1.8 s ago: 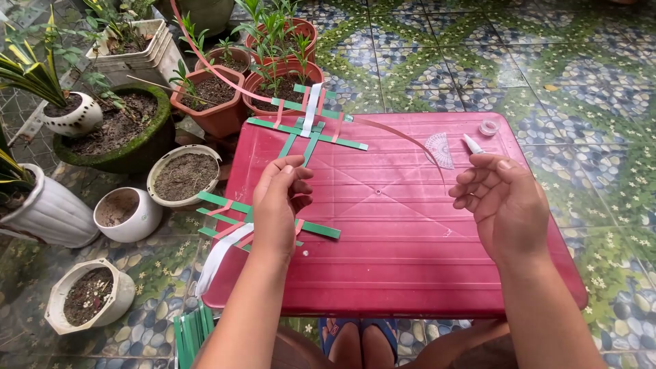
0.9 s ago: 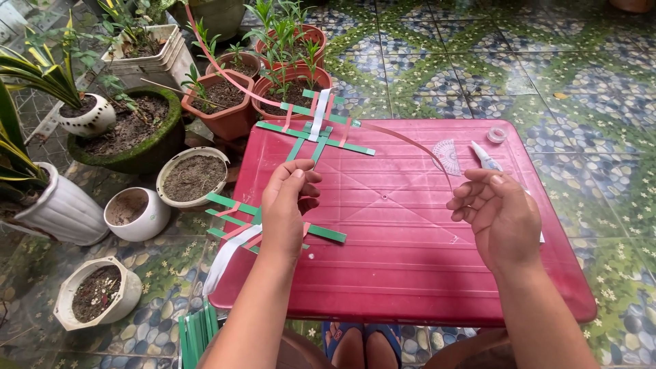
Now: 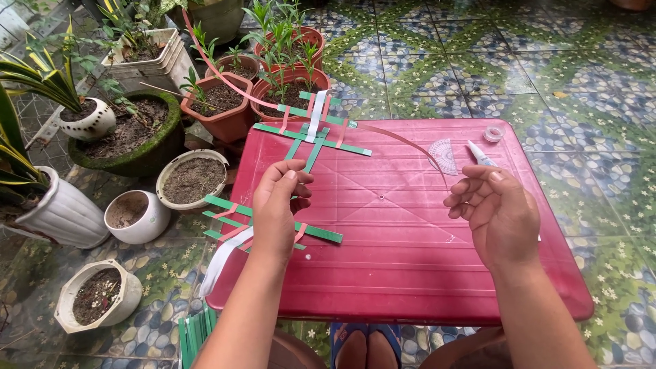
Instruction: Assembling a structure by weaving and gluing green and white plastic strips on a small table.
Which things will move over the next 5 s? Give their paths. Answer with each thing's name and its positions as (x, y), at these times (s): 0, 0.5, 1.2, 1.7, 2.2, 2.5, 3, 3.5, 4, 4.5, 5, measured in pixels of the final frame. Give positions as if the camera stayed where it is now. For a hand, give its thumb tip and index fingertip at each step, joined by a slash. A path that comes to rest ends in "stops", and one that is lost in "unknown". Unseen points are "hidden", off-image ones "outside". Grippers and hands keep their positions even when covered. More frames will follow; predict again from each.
woven green, white and pink strip structure: (293, 172) (293, 172) (288, 183) (293, 183) (302, 184) (302, 185) (321, 203) (345, 227) (345, 223) (336, 215) (337, 210)
left hand: (291, 176)/(304, 167) (295, 180)/(300, 172) (328, 230)/(331, 213) (321, 236)/(339, 233) (235, 249)/(290, 218) (222, 263)/(261, 231) (307, 310)/(316, 268) (359, 342)/(360, 318) (362, 231)/(338, 244) (351, 226)/(339, 240) (347, 212)/(343, 231)
right hand: (495, 176)/(466, 172) (491, 177)/(466, 171) (478, 184)/(463, 177) (471, 186)/(458, 181) (470, 179)/(465, 174) (465, 175)/(462, 170) (488, 182)/(477, 168) (519, 194)/(506, 169) (507, 204)/(489, 180) (434, 156)/(414, 135) (327, 111)/(334, 115)

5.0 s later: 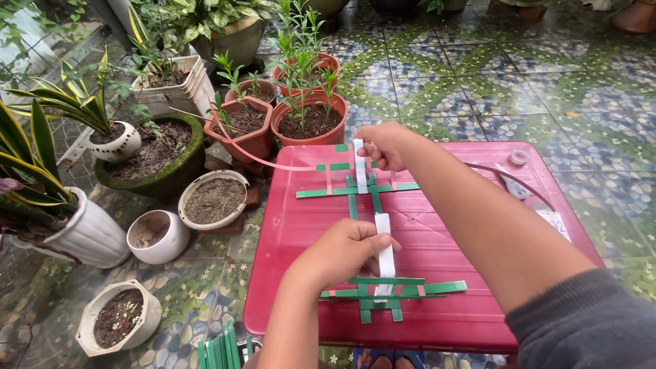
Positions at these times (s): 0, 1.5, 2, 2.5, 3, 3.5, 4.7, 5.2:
woven green, white and pink strip structure: (377, 234) (376, 252) (375, 267) (381, 286) (391, 236) (403, 244) (387, 258) (384, 258)
left hand: (391, 237)/(387, 256) (377, 218)/(373, 221) (373, 217)/(371, 220) (372, 288)/(403, 277) (340, 311)/(393, 269) outside (396, 235)/(389, 239) (389, 227)/(381, 228)
right hand: (358, 136)/(363, 140) (369, 189)/(371, 169) (367, 202)/(370, 173) (380, 178)/(385, 157) (395, 151)/(401, 135) (395, 161)/(399, 143) (384, 191)/(392, 168) (384, 207)/(387, 178)

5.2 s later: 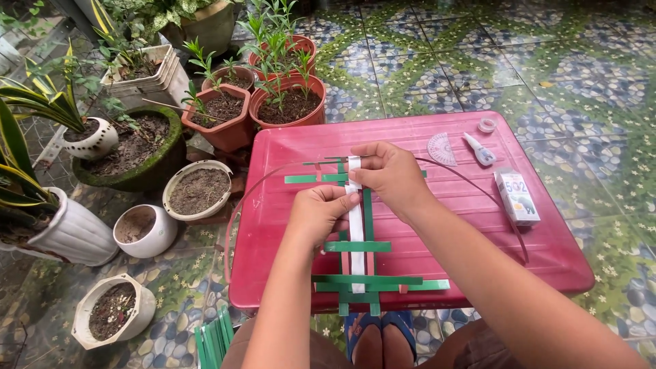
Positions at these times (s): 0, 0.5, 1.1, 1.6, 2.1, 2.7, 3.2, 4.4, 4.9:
woven green, white and pink strip structure: (357, 225) (357, 226) (357, 227) (357, 230) (357, 229) (355, 229) (357, 229) (368, 233) (360, 235)
small glue bottle with nozzle: (480, 151) (480, 151) (480, 151) (475, 149) (471, 147) (491, 140) (494, 141) stops
right hand: (353, 177)/(355, 150) (352, 182)/(354, 151) (354, 184)/(356, 154) (456, 129)/(460, 123) (472, 156)/(484, 152) (482, 154)/(495, 147) (485, 159)/(502, 149) (403, 198)/(395, 197) (456, 197)/(465, 183)

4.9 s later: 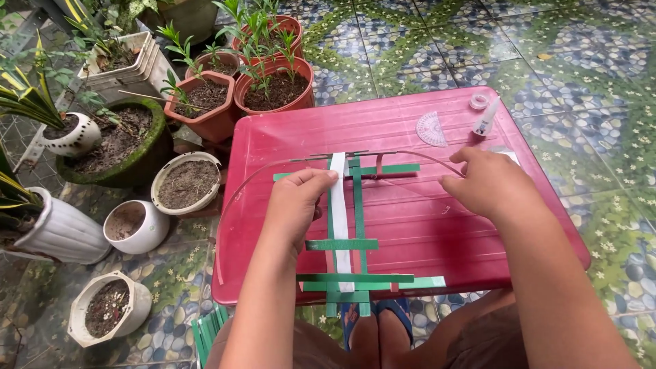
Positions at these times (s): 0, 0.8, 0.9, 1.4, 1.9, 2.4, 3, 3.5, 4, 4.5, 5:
woven green, white and pink strip structure: (341, 223) (329, 215) (329, 215) (328, 214) (332, 217) (330, 219) (320, 208) (301, 196) (307, 192) (307, 186) (316, 188)
left hand: (337, 176)/(337, 180) (319, 170)/(320, 170) (320, 170)/(319, 170) (318, 169)/(318, 170) (325, 171)/(326, 172) (322, 173)/(325, 175) (305, 164)/(305, 171) (266, 154)/(265, 166) (276, 155)/(275, 166) (270, 154)/(275, 162) (278, 154)/(286, 168)
right hand: (444, 179)/(454, 163) (422, 194)/(423, 171) (416, 197)/(416, 176) (415, 194)/(415, 180) (438, 177)/(443, 163) (441, 160)/(437, 153) (464, 144)/(453, 136) (474, 142)/(463, 131) (464, 145)/(453, 136) (461, 148)/(453, 135) (460, 148)/(452, 136)

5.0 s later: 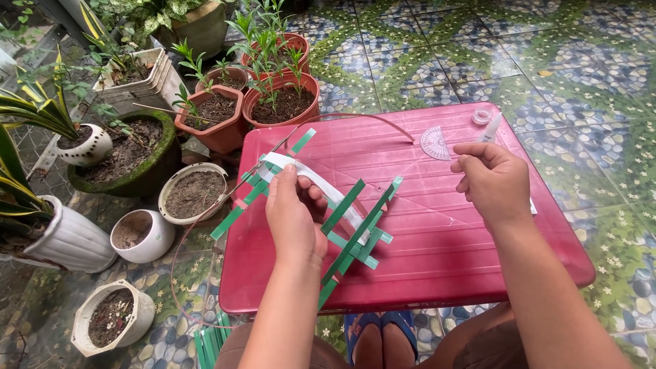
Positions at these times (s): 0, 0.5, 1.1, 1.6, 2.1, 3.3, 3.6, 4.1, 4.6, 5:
woven green, white and pink strip structure: (326, 199) (323, 183) (302, 201) (318, 194) (356, 204) (301, 225) (312, 232) (351, 245) stops
left hand: (290, 166)/(297, 180) (279, 153)/(294, 163) (315, 173)/(325, 185) (328, 172)/(335, 183) (335, 171)/(336, 184) (272, 183)/(280, 186) (305, 189)/(309, 190) (344, 207)/(343, 215) (350, 208)/(351, 215) (352, 207)/(352, 215)
right hand: (464, 162)/(456, 150) (463, 163)/(454, 152) (464, 162)/(456, 151) (455, 166)/(446, 155) (458, 164)/(449, 154) (460, 165)/(457, 151) (446, 167)/(448, 152) (448, 177)/(446, 165) (380, 202)/(370, 200) (359, 222)/(357, 224)

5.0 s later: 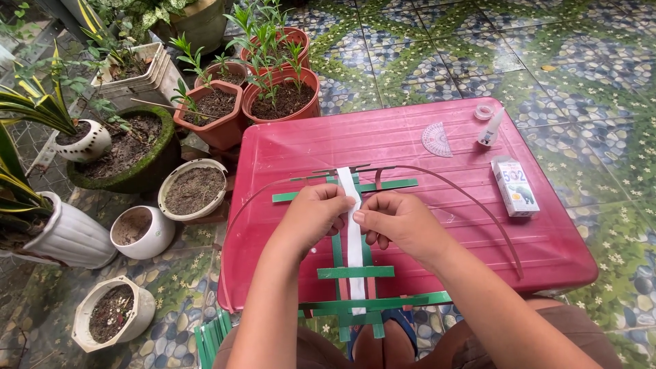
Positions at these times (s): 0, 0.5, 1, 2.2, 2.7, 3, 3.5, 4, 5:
right hand: (358, 217)/(357, 219) (361, 219)/(361, 223) (363, 213)/(360, 222) (360, 208)/(364, 207) (359, 208)/(361, 209) (365, 207)/(363, 210) (365, 207)/(364, 213) (384, 189)/(377, 195) (363, 202)/(362, 207)

